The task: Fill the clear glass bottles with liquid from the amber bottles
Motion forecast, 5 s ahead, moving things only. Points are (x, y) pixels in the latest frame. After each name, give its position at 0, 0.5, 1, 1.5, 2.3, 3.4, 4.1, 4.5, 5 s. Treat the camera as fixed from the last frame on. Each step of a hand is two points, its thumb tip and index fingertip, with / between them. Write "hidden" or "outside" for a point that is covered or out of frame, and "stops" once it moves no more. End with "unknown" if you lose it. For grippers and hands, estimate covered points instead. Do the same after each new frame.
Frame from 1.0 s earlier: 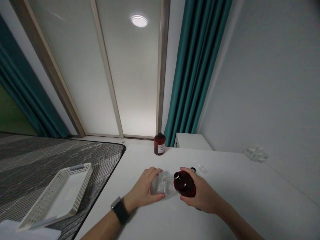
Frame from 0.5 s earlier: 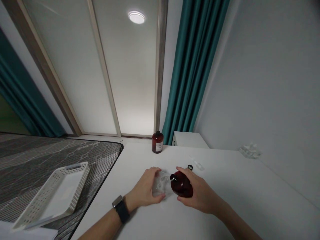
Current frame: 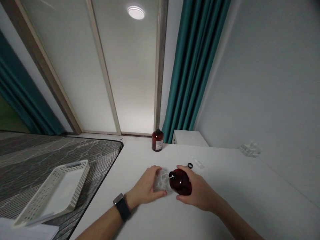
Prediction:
open amber bottle: (182, 183) (183, 184) (183, 185) (183, 181) (182, 179) (181, 176) stops
right hand: (180, 197)/(176, 168) (183, 198)/(175, 171) (184, 199)/(173, 170) (184, 195)/(171, 166) (182, 192)/(167, 164) (181, 190)/(166, 164) stops

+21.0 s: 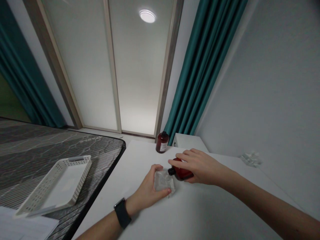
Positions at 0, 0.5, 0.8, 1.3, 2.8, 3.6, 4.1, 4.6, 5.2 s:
right hand: (184, 176)/(170, 164) (184, 177)/(170, 163) (184, 176)/(170, 163) (184, 175)/(170, 163) (184, 174)/(170, 163) (184, 173)/(170, 163) (185, 173)/(170, 163) (184, 176)/(169, 164) (182, 178)/(174, 154)

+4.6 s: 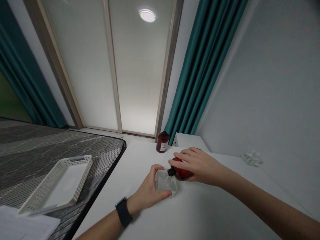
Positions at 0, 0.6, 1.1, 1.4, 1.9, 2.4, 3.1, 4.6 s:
open amber bottle: (185, 167) (185, 166) (187, 174) (188, 171) (180, 159) stops
left hand: (168, 193)/(163, 170) (170, 192)/(163, 171) (169, 189)/(162, 170) (167, 190)/(164, 170) (166, 188)/(162, 169) (168, 191)/(163, 170) (170, 193)/(166, 173) (168, 178)/(167, 172)
right hand: (184, 176)/(170, 164) (183, 178)/(174, 154) (188, 169)/(186, 158) (187, 170)/(191, 156) (180, 160)/(183, 147) (176, 190)/(174, 171) (172, 193)/(171, 169) (179, 185)/(175, 174)

